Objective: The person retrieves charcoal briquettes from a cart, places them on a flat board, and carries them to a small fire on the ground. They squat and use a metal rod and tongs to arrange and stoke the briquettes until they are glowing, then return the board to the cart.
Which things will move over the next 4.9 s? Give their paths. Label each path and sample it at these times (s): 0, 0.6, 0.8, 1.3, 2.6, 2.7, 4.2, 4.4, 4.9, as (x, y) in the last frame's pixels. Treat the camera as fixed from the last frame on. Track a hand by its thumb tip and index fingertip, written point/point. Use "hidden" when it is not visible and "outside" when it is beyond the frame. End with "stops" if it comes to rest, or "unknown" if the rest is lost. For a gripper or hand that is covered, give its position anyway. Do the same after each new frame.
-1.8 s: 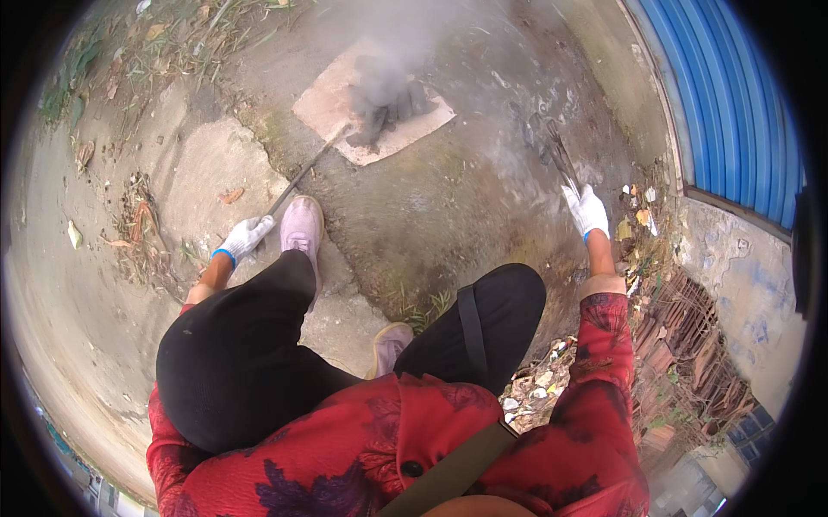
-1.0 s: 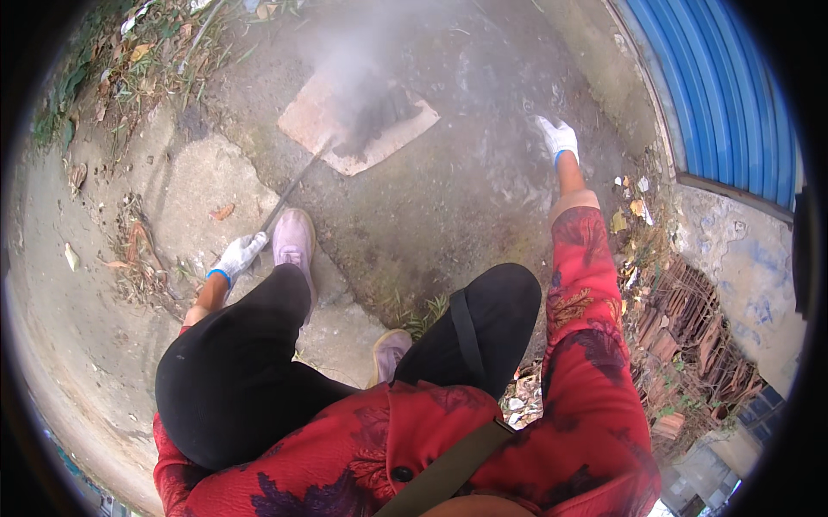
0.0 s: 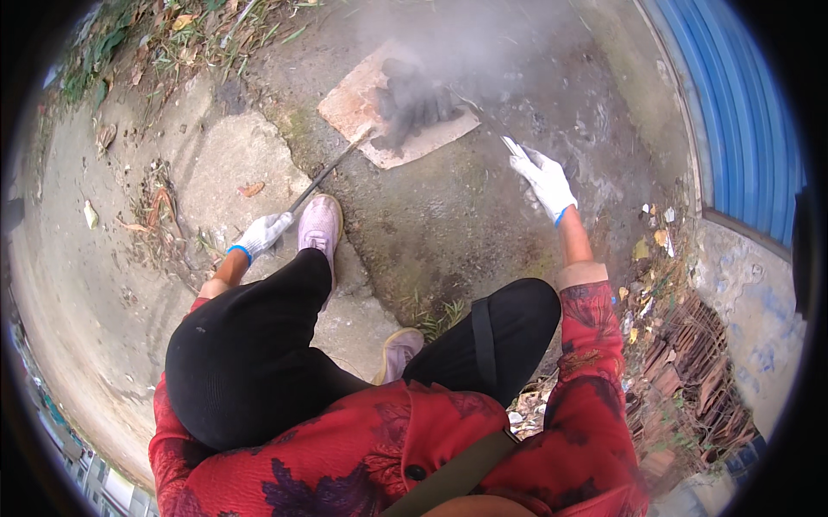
flat board shovel with rod handle: (386, 111) (386, 115) (387, 115) (386, 115) (383, 115) (379, 116) (772, 327) hidden outside
metal tongs: (492, 127) (576, 199) (580, 170) (568, 136) (537, 169) (504, 182) outside outside outside
pile of charcoal briquettes: (411, 101) (411, 101) (411, 101) (411, 101) (405, 106) (402, 107) hidden (737, 449) outside
left hand: (289, 215)/(287, 230) (285, 215)/(284, 230) (283, 216)/(283, 232) (286, 203)/(291, 213) (326, 173)/(322, 189) (323, 172)/(320, 187) unknown
right hand: (514, 158)/(516, 147) (574, 222)/(586, 219) (576, 190)/(587, 188) (569, 144)/(577, 148) (547, 196)/(546, 195) (517, 220)/(514, 216) outside outside outside

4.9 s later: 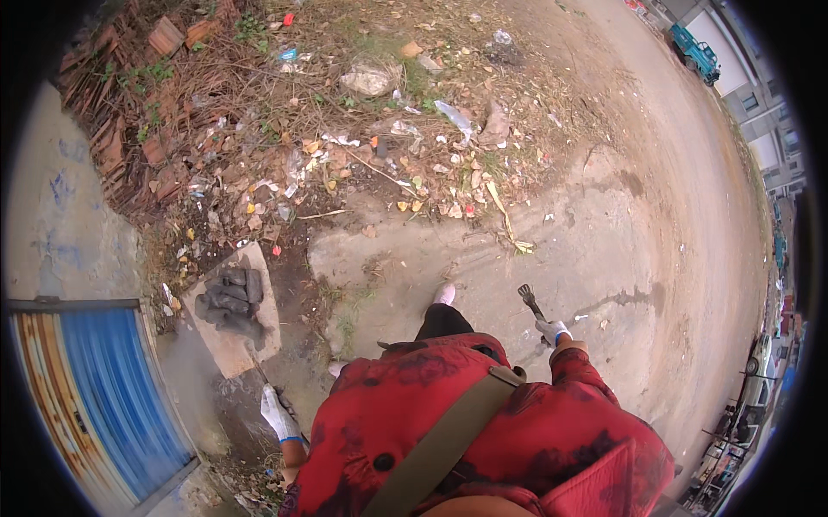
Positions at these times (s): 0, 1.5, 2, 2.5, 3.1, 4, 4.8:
flat board shovel with rod handle: (235, 319) (513, 44) (513, 9) outside outside outside outside
metal tongs: (533, 306) (616, 115) (606, 79) (578, 30) outside outside outside
pile of charcoal briquettes: (233, 301) (506, 44) (507, 10) outside outside outside outside
left hand: (264, 391)/(278, 397) (515, 59)/(516, 67) (516, 18)/(518, 23) outside outside outside outside
right hand: (534, 323)/(540, 334) (619, 121)/(620, 129) (609, 82)/(613, 88) (582, 32)/(585, 37) (573, 17)/(577, 20) outside outside

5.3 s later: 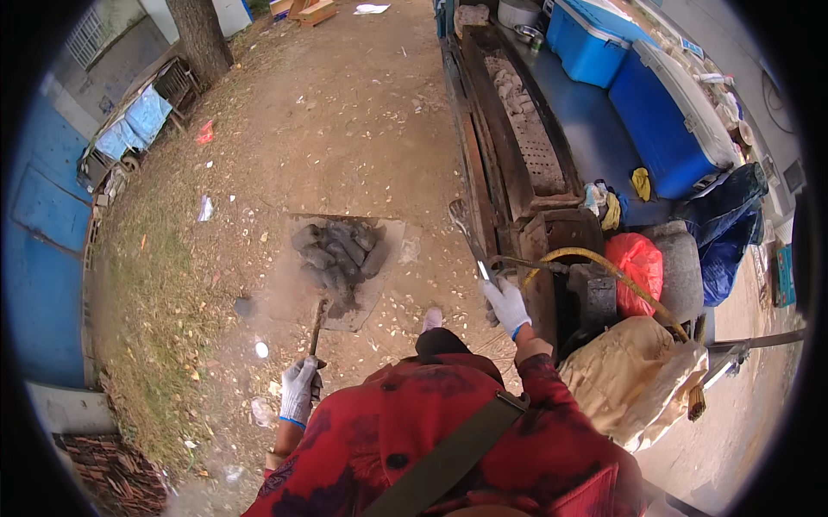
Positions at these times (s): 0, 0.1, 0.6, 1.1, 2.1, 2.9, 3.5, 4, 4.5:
flat board shovel with rod handle: (334, 275) (334, 243) (358, 120) (413, 48) (468, 25) (472, 6) (461, 6) (460, 8) (507, 26)
metal tongs: (474, 243) (481, 197) (514, 84) (511, 68) (508, 67) (510, 66) (508, 64) (507, 63) (517, 114)
pile of charcoal briquettes: (339, 256) (340, 232) (365, 130) (420, 67) (478, 59) (490, 59) stops
left hand: (310, 357)/(322, 367) (308, 322)/(319, 334) (319, 159)/(323, 174) (371, 64)/(368, 76) (430, 28)/(423, 33) (446, 5)/(438, 5) (418, 1)/(411, 6) (408, 13)/(405, 21) (456, 28)/(449, 32)
right hand: (485, 283)/(486, 290) (492, 237)/(496, 237) (523, 104)/(534, 102) (515, 85)/(523, 84) (510, 81)/(521, 82) (517, 78)/(523, 85) (514, 74)/(523, 83) (510, 69)/(518, 84) (507, 108)/(498, 125)

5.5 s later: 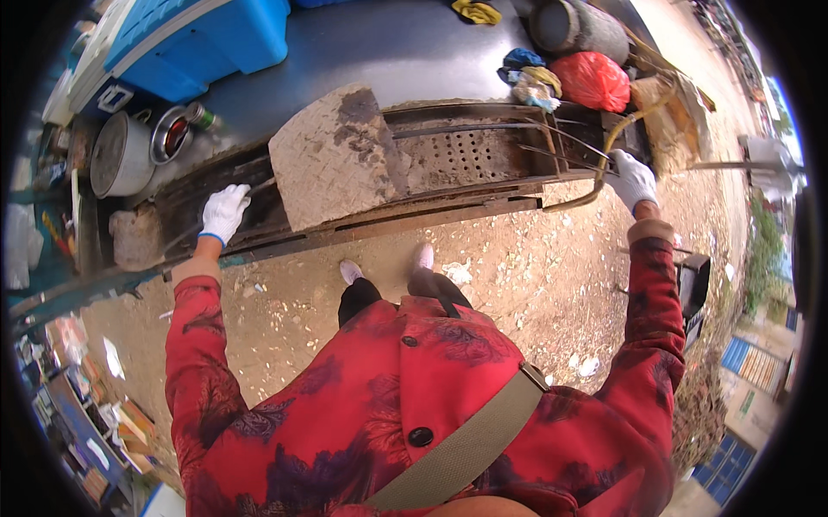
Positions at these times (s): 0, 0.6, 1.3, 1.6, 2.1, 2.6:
flat board shovel with rod handle: (331, 160) (358, 161) stops
metal tongs: (569, 147) (584, 154) (591, 147) stops
left hand: (247, 201)/(245, 191) (273, 196)/(262, 176) (439, 155)/(455, 159) (349, 114)/(366, 115) (495, 295)/(501, 268) (518, 287)/(526, 249)
right hand: (605, 175)/(611, 157) (574, 169)/(582, 175) (495, 190)/(475, 164) (550, 274)/(536, 260) (559, 285)/(547, 286) (562, 269)/(557, 263)

